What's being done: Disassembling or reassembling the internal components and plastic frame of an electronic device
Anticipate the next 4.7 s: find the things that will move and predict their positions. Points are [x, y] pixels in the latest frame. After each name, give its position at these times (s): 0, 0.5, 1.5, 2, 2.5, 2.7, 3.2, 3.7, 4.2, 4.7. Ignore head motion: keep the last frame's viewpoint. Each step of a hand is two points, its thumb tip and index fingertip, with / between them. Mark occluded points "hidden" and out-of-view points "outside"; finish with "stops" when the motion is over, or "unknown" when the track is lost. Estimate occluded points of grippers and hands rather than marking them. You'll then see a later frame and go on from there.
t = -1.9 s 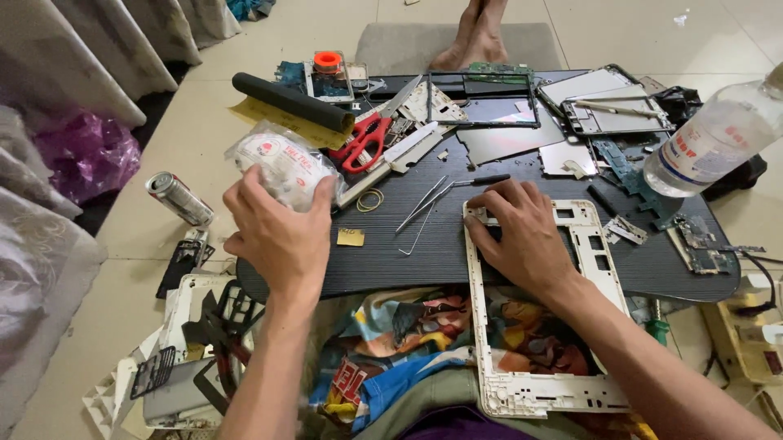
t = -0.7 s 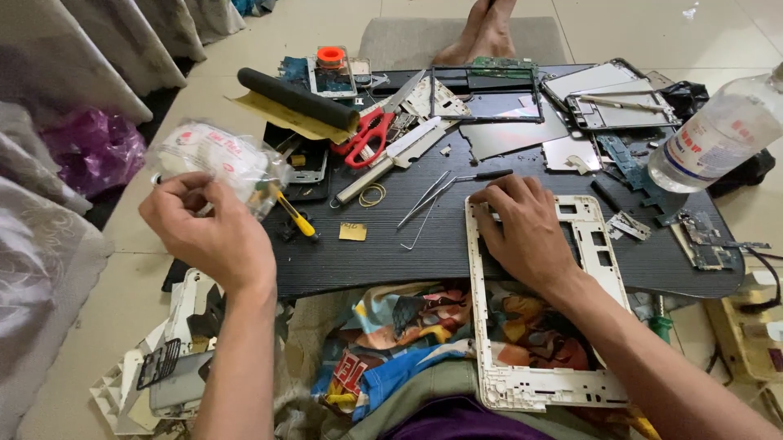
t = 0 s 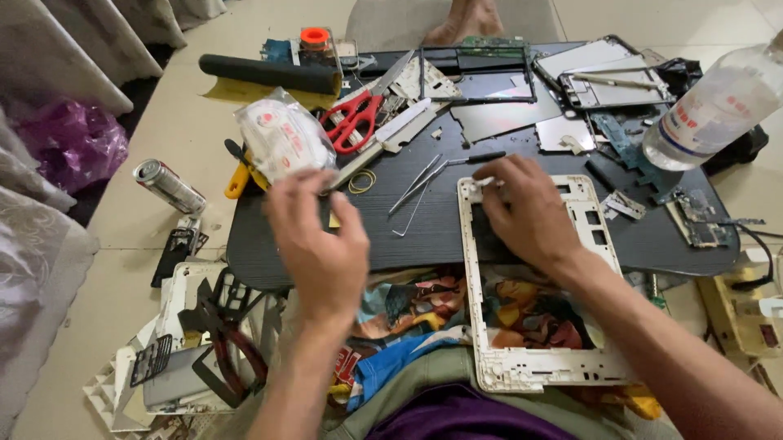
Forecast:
white plastic tablet frame: [541, 284] [545, 283] [536, 268] stops
rolled black and yellow sandpaper: [269, 78] [269, 78] [269, 78] [269, 78] [269, 78] [269, 78] [240, 44] [290, 22] [383, 68] [378, 73]
knife with silver handle: [379, 142] [379, 142] [391, 134] [410, 152] [399, 143] [396, 151] stops
left hand: [334, 194]/[339, 175] [480, 292]/[461, 284] [379, 177]/[375, 168] [397, 189]/[391, 177] [386, 172]/[385, 155] [387, 178]/[383, 162] [305, 78]/[288, 46] [345, 86]/[340, 72] [379, 107]/[387, 99] [254, 127]/[265, 107]
right hand: [486, 189]/[473, 180] [538, 192]/[527, 179] [487, 188]/[497, 172] stops

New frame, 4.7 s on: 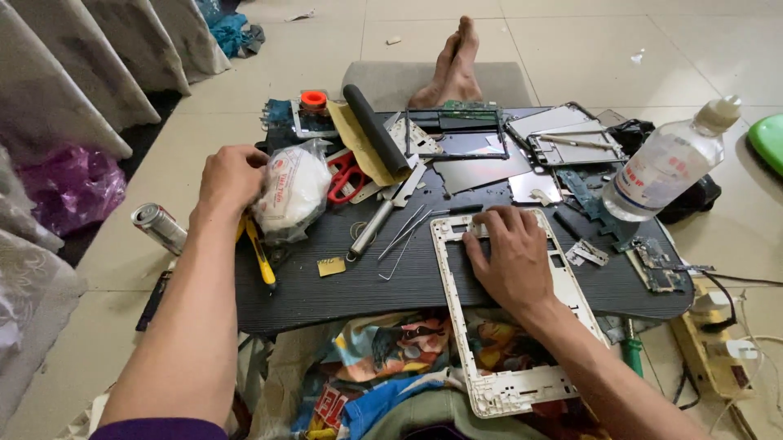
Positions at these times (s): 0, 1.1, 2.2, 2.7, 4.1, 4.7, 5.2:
white plastic tablet frame: [517, 309] [529, 313] [537, 312] stops
left hand: [257, 174]/[268, 157] [418, 237]/[418, 233] [418, 247]/[424, 244] [425, 248]/[422, 249] [430, 254]/[419, 262] [422, 245]/[416, 256] [429, 252]/[416, 265]
right hand: [467, 236]/[475, 223] [440, 265]/[448, 225] [445, 277]/[441, 232] stops

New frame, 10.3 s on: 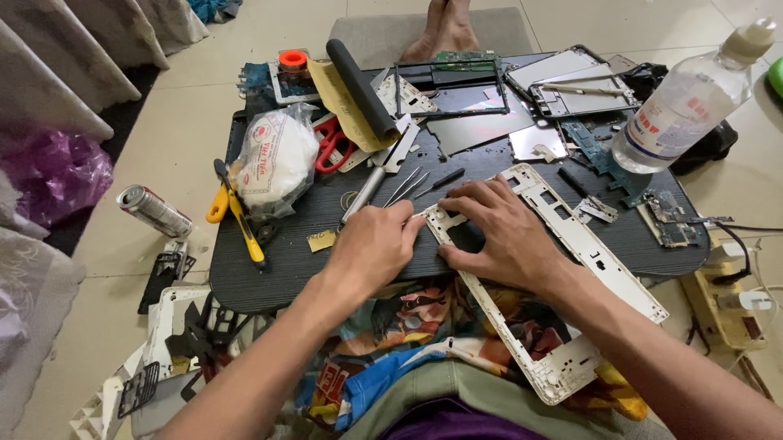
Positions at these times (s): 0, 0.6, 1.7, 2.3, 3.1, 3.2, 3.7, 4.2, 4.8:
thin metal pry tool: [417, 216] hidden hidden [417, 219] [408, 219] [407, 219] [400, 219] [398, 230] [394, 230]
left hand: [418, 222]/[406, 234] [424, 217]/[414, 239] [416, 219]/[410, 245] [425, 224]/[406, 235] [418, 204]/[411, 233] [416, 204]/[407, 234] [408, 220]/[408, 230] [408, 234]/[406, 237] [407, 227]/[406, 239]

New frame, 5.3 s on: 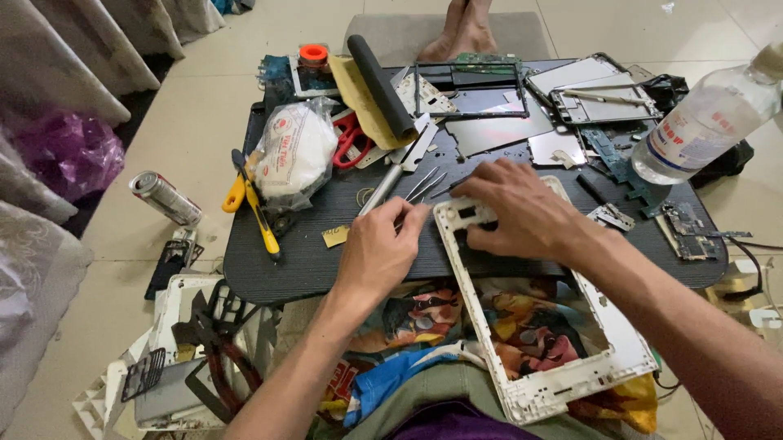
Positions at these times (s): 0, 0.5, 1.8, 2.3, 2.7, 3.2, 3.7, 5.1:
white plastic tablet frame: [542, 296] [562, 288] [468, 151] [464, 158] [463, 158] [469, 159] [464, 162] [460, 165]
left hand: [421, 211]/[416, 233] [454, 217]/[429, 250] [516, 205]/[504, 211] [538, 210]/[520, 212] [543, 214]/[524, 212] [550, 207]/[536, 209] stops
right hand: [470, 233]/[459, 199] [528, 194]/[531, 177] [582, 161]/[510, 153] [563, 170]/[513, 170] [568, 170]/[516, 173] [576, 164]/[517, 176] [575, 163]/[505, 173] [579, 159]/[515, 189]

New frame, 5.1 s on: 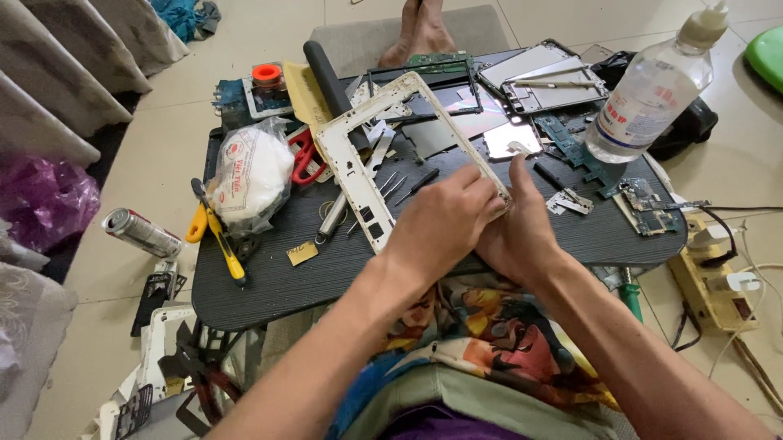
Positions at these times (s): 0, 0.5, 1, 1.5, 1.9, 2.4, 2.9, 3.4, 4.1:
white plastic tablet frame: [412, 166] [403, 170] [440, 125] [502, 67] [482, 82] [478, 83] [479, 79] [480, 86] [479, 91]
thin metal pry tool: hidden hidden [443, 213] [435, 198] hidden hidden hidden hidden [440, 264]
left hand: [497, 200]/[487, 199] [495, 201]/[484, 202] [462, 208]/[458, 210] [439, 202]/[431, 202] [454, 208]/[442, 210] [454, 208]/[445, 216] [456, 211]/[446, 217] [444, 206]/[438, 223] [443, 279]/[428, 268]
right hand: [525, 150]/[468, 184] [513, 155]/[450, 187] [531, 135]/[491, 140] [475, 174]/[482, 165] [472, 180]/[478, 170] [468, 181]/[474, 173] [464, 184]/[470, 172] [467, 181]/[474, 170] [466, 177]/[474, 166]

